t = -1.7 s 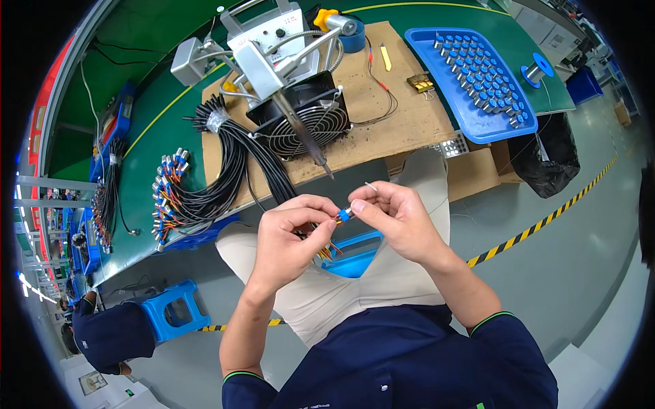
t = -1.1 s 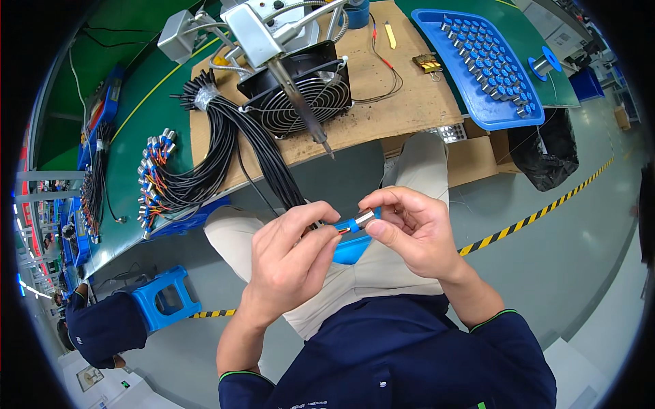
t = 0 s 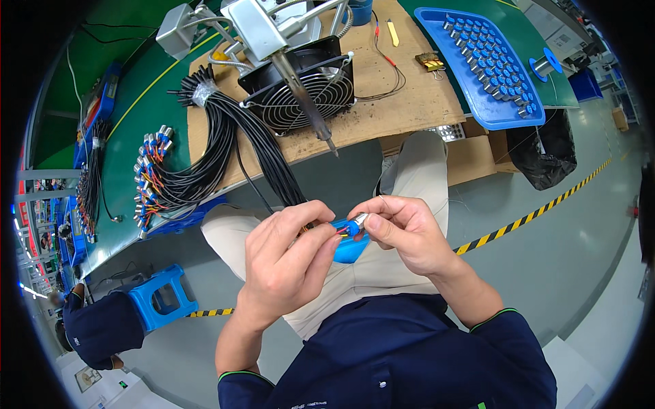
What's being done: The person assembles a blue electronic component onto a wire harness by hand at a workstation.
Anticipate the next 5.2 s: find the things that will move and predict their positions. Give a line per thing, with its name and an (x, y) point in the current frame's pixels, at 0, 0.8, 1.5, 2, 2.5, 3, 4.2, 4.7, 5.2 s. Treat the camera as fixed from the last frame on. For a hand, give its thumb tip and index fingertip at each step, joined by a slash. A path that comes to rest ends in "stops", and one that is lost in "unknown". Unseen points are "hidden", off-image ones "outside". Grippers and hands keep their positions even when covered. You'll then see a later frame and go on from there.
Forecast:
blue and silver switch component: (356, 224) (355, 226) (356, 223) (352, 164) (349, 155) (348, 158) (350, 169) (349, 159) (348, 157)
black cable with colored leads: (323, 231) (323, 234) (321, 233) (320, 177) (315, 169) (316, 171) (320, 178) (318, 168) (317, 167)
left hand: (328, 239)/(327, 233) (326, 238)/(321, 234) (327, 235)/(323, 229) (327, 176)/(327, 178) (324, 167)/(327, 170) (323, 166)/(324, 169) (326, 175)/(331, 173) (324, 164)/(328, 165) (324, 161)/(327, 163)
right hand: (364, 218)/(346, 218) (364, 226)/(352, 220) (361, 237)/(359, 211) (360, 157)/(353, 156) (357, 148)/(351, 149) (358, 150)/(352, 152) (357, 158)/(352, 165) (356, 145)/(352, 163) (356, 142)/(354, 162)

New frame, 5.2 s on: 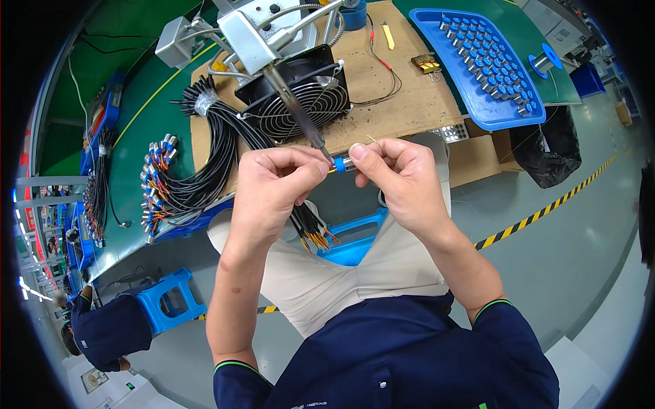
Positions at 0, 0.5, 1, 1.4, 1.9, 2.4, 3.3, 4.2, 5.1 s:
blue and silver switch component: (344, 164) (344, 163) (344, 164) (348, 171) (351, 187) (354, 202) (358, 229) (350, 232) (356, 232)
black cable with colored leads: (314, 174) (314, 173) (313, 173) (317, 180) (317, 196) (311, 212) (307, 226) (318, 232) (316, 236)
thin solder wire: (372, 139) (371, 138) (372, 139) (375, 147) (379, 163) (384, 179) (365, 209) (367, 217) hidden
left hand: (321, 168)/(324, 169) (321, 167)/(323, 170) (321, 168)/(323, 171) (323, 177)/(327, 178) (329, 192)/(333, 193) (329, 210)/(330, 210) (322, 233)/(323, 225) (317, 240)/(314, 233) (318, 240)/(321, 232)
right hand: (351, 149)/(350, 168) (351, 145)/(351, 170) (351, 146)/(353, 173) (353, 155)/(355, 176) (358, 179)/(356, 185) (363, 200)/(359, 197) (362, 213)/(354, 240) (355, 229)/(353, 253) (353, 247)/(351, 219)

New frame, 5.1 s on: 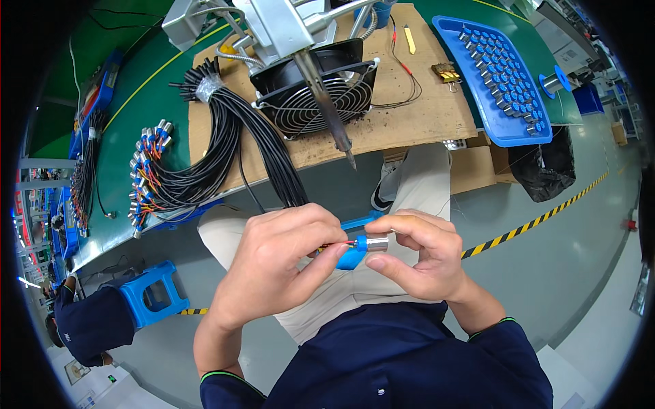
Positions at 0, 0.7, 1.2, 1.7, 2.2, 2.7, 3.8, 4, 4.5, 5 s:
blue and silver switch component: (372, 242) (373, 238) (368, 229) (368, 231) (368, 230) (370, 226) (158, 106) (181, 154) stops
black cable with colored leads: (330, 245) (335, 244) (332, 241) (327, 247) (327, 246) (329, 242) (153, 151) (174, 178) stops
black cable with colored leads: hidden hidden hidden hidden hidden hidden hidden hidden (284, 200) (285, 217)
left hand: (331, 250)/(336, 241) (344, 254)/(343, 246) (339, 240)/(338, 232) (342, 242)/(341, 236) (344, 243)/(341, 236) (340, 240)/(337, 234) (126, 152)/(140, 147) (179, 216)/(176, 200) (285, 181)/(277, 180) (270, 171)/(272, 167)
right hand: (367, 259)/(369, 229) (372, 253)/(367, 223) (370, 239)/(356, 219) (370, 239)/(352, 221) (371, 238)/(352, 221) (372, 240)/(364, 213) (368, 247)/(361, 221) (376, 238)/(369, 221) (363, 252)/(359, 236) (366, 252)/(362, 237)

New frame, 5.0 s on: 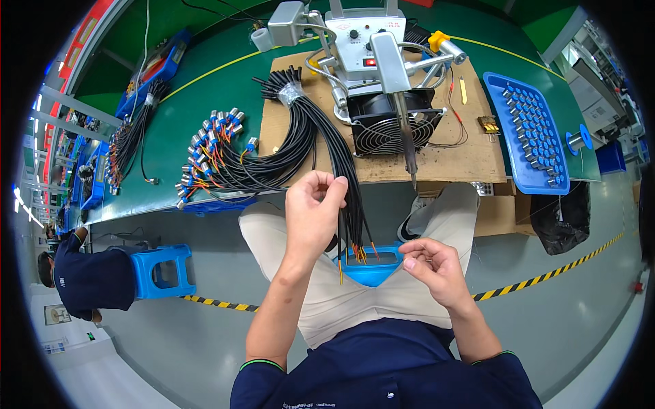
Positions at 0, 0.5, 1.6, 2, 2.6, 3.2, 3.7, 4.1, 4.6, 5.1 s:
black cable with colored leads: (340, 220) (376, 253) (391, 250) (400, 254) (413, 248) (389, 241) (391, 227) (389, 224) (389, 216) (393, 213)
blue and silver switch component: hidden hidden hidden hidden hidden hidden (541, 167) (528, 182) (420, 225) (423, 217)
left hand: (338, 178)/(337, 176) (366, 256)/(382, 238) (398, 257)/(398, 252) (400, 254)/(397, 252) (406, 250)/(405, 246) (396, 245)/(399, 244) (398, 234)/(399, 230) (400, 229)/(401, 226) (400, 223)/(402, 223) (399, 215)/(404, 218)
right hand: (402, 263)/(399, 251) (405, 280)/(405, 255) (403, 260)/(415, 253) (408, 258)/(414, 253) (417, 258)/(427, 245) (537, 173)/(544, 166) (530, 167)/(540, 163) (523, 184)/(525, 173) (419, 237)/(420, 219) (422, 227)/(422, 211)

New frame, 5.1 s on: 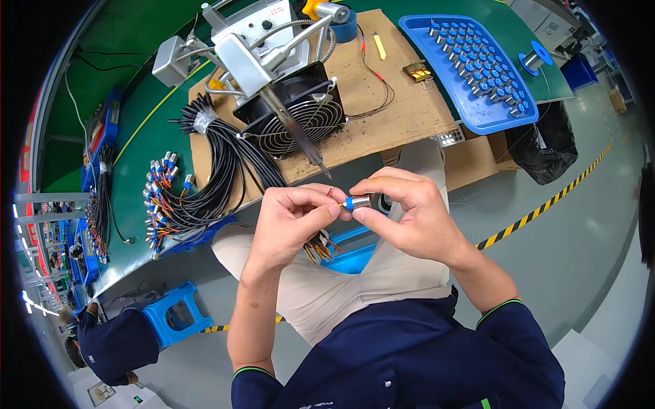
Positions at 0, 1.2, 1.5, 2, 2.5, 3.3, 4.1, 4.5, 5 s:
black cable with colored leads: (325, 208) (321, 188) (319, 182) (317, 182) (317, 181) (315, 181) (317, 183) (318, 190) (323, 200)
blue and silver switch component: (357, 202) (351, 186) (347, 176) (345, 172) (345, 172) (344, 171) (343, 175) (344, 184) (353, 194)
thin solder wire: hidden (384, 149) (375, 156) (339, 185) (339, 184) (337, 183) (339, 189) (382, 152) (371, 168)
left hand: (332, 208)/(340, 208) (329, 195)/(338, 195) (326, 186)/(334, 190) (326, 186)/(332, 187) (324, 187)/(332, 185) (320, 185)/(329, 182) (323, 189)/(331, 186) (323, 197)/(333, 195) (316, 204)/(325, 194)
right hand: (359, 214)/(354, 196) (385, 167)/(379, 157) (384, 167)/(382, 162) (351, 196)/(358, 190) (350, 194)/(360, 188) (346, 193)/(358, 188) (348, 198)/(358, 194) (355, 178)/(361, 176) (353, 191)/(351, 192)

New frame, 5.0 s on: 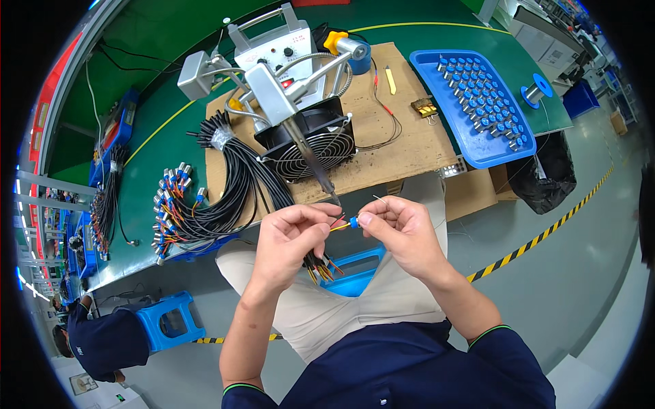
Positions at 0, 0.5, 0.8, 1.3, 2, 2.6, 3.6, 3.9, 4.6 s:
black cable with colored leads: (331, 224) (331, 229) (328, 230) (330, 242) (323, 256) (321, 246) (320, 245) (326, 241) (328, 242)
blue and silver switch component: (358, 221) (363, 227) (367, 227) (366, 226) (365, 243) (365, 246) (365, 248) (364, 245) (363, 236)
thin solder wire: (377, 197) hidden hidden hidden (383, 218) hidden hidden hidden hidden
left hand: (323, 227)/(333, 219) (328, 221)/(338, 226) (325, 215)/(335, 220) (325, 238)/(337, 234) (334, 261)/(335, 246) (317, 237)/(317, 241) (326, 248)/(334, 239) (335, 242)/(336, 239) (339, 239)/(338, 245)
right hand: (359, 218)/(356, 218) (361, 228)/(363, 222) (366, 231)/(368, 222) (365, 227)/(370, 219) (364, 229)/(367, 241) (366, 242)/(370, 246) (364, 255)/(370, 243) (364, 259)/(368, 238) (362, 247)/(363, 228)

